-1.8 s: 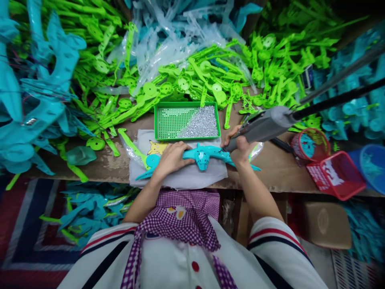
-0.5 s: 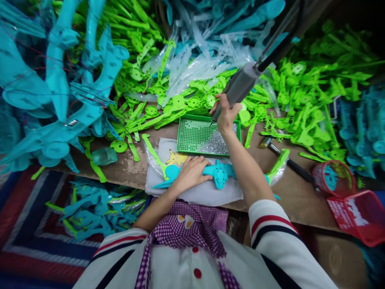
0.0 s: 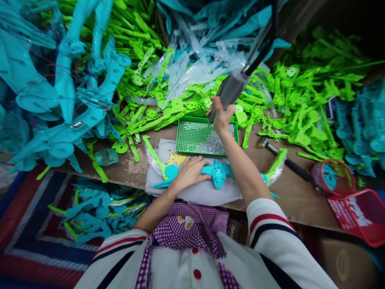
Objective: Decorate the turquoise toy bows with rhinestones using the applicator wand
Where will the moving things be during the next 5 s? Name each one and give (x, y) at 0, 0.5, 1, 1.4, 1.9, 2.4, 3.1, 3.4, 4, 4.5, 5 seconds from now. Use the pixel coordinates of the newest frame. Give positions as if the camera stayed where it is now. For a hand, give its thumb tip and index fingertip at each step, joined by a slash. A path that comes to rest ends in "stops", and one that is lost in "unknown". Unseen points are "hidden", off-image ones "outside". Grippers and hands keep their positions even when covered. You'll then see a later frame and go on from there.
grey electric screwdriver: (230, 90) (338, 140) (340, 177) (326, 173) (324, 172) (315, 172) (316, 165) (349, 170) (330, 179) (306, 178) (286, 96)
turquoise toy bow with green limbs: (218, 173) (219, 173) (218, 172) (218, 171) (218, 172) (218, 172) (216, 172) (216, 172) (212, 174) (213, 174) (207, 171)
left hand: (211, 175)/(209, 166) (210, 175)/(208, 165) (210, 175)/(209, 166) (209, 175)/(208, 165) (209, 175)/(208, 165) (209, 175)/(208, 165) (239, 183)/(249, 175) (234, 182)/(247, 181) (238, 185)/(244, 174) (236, 184)/(241, 175) (230, 181)/(235, 171)
right hand: (216, 97)/(208, 99) (308, 142)/(278, 128) (304, 182)/(279, 168) (292, 177)/(271, 162) (290, 178)/(269, 160) (285, 176)/(265, 162) (289, 169)/(275, 156) (309, 174)/(289, 161) (302, 184)/(277, 167) (277, 181)/(265, 174) (259, 113)/(245, 110)

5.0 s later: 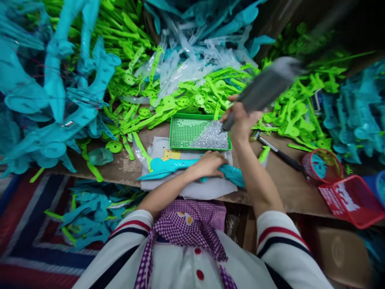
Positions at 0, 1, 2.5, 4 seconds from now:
grey electric screwdriver: (265, 88) (264, 75) (330, 133) (352, 204)
right hand: (242, 105)/(231, 104) (248, 81)/(235, 78) (274, 134)/(255, 125) (312, 204)/(287, 184)

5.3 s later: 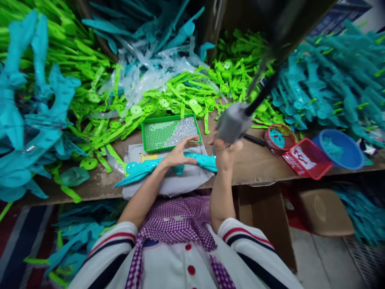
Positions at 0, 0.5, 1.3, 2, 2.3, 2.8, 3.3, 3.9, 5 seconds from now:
grey electric screwdriver: (232, 126) (140, 96) (146, 99) (160, 95) (161, 94) (166, 94) (165, 94) (165, 93) (172, 90)
left hand: (199, 162)/(200, 136) (173, 133)/(170, 121) (177, 134)/(173, 129) (177, 134)/(171, 125) (173, 131)/(165, 118) (175, 132)/(166, 120) (174, 131)/(166, 119) (175, 131)/(165, 120) (176, 135)/(161, 117)
right hand: (212, 141)/(208, 135) (293, 156)/(297, 153) unknown

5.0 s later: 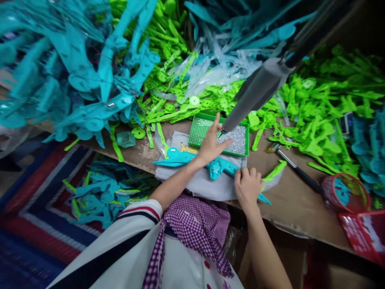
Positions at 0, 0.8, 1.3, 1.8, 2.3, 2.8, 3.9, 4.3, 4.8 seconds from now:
grey electric screwdriver: (256, 92) (205, 60) stops
turquoise toy bow with green limbs: (215, 167) (223, 177) (223, 177) (224, 173) (225, 173) (224, 172) (219, 169) (220, 167) (220, 162)
left hand: (232, 140)/(223, 116) (163, 183)/(163, 177) (164, 134)/(178, 140) (153, 150)/(166, 148) (160, 151)/(167, 152) (158, 151)/(165, 153) (159, 150)/(159, 141) (160, 149)/(156, 141) (203, 183)/(200, 167)
right hand: (239, 169)/(238, 173) (187, 174)/(182, 176) (187, 174)/(185, 172) (188, 168)/(186, 163) (190, 169)/(186, 167) (190, 168)/(183, 177) (313, 179)/(329, 180) (300, 165)/(296, 166) (311, 161)/(308, 166)

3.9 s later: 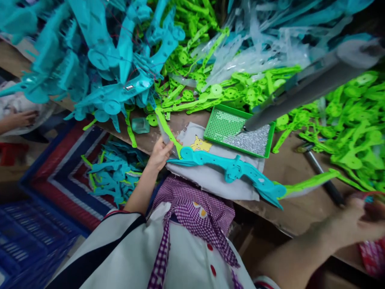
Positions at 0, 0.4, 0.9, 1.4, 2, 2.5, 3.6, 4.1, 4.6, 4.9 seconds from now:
turquoise toy bow with green limbs: (233, 169) (236, 167) (231, 160) (235, 157) (238, 154) (232, 157) (226, 160) (229, 157) (226, 156) (225, 157)
thin metal pick: hidden hidden hidden hidden hidden hidden hidden (339, 211) (303, 197) (277, 187)
left hand: (175, 142)/(173, 132) (175, 141)/(171, 132) (218, 182)/(217, 166) (296, 197)/(278, 188) (292, 200)/(283, 185) (279, 197)/(282, 177) (236, 169)/(240, 163) (240, 167)/(242, 160) (239, 167)/(242, 161) (237, 168)/(241, 162)
right hand: (345, 195)/(366, 200) (329, 177)/(324, 177) (345, 175)/(341, 180) (366, 162)/(359, 172) outside/(383, 210) outside/(366, 218) (330, 208)/(325, 205) (336, 214)/(340, 213) (359, 256)/(366, 226) (295, 197)/(280, 186)

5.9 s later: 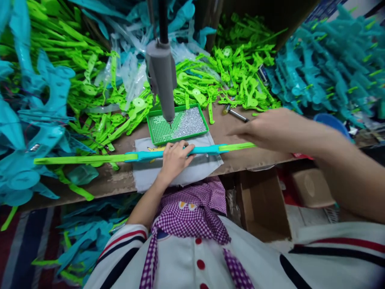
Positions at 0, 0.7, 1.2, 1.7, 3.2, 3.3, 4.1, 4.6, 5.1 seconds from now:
turquoise toy bow with green limbs: (177, 152) (178, 151) (185, 140) (190, 139) (183, 146) (185, 143) (188, 162) (175, 171) (176, 174)
thin metal pick: hidden hidden (242, 141) (237, 141) hidden hidden (249, 126) stops
left hand: (193, 154)/(194, 149) (193, 154)/(194, 149) (192, 141)/(186, 133) (199, 143)/(195, 131) (172, 149)/(171, 143) (172, 152)/(171, 146) (176, 175)/(187, 155) (166, 186)/(177, 171) (165, 188)/(178, 172)
right hand: (232, 128)/(237, 125) (256, 110)/(253, 116) (237, 142)/(234, 140) (238, 137)/(234, 140) (245, 141)/(244, 143) (245, 141)/(243, 143) (284, 130)/(260, 131) (282, 137)/(282, 135) (239, 118)/(240, 117)

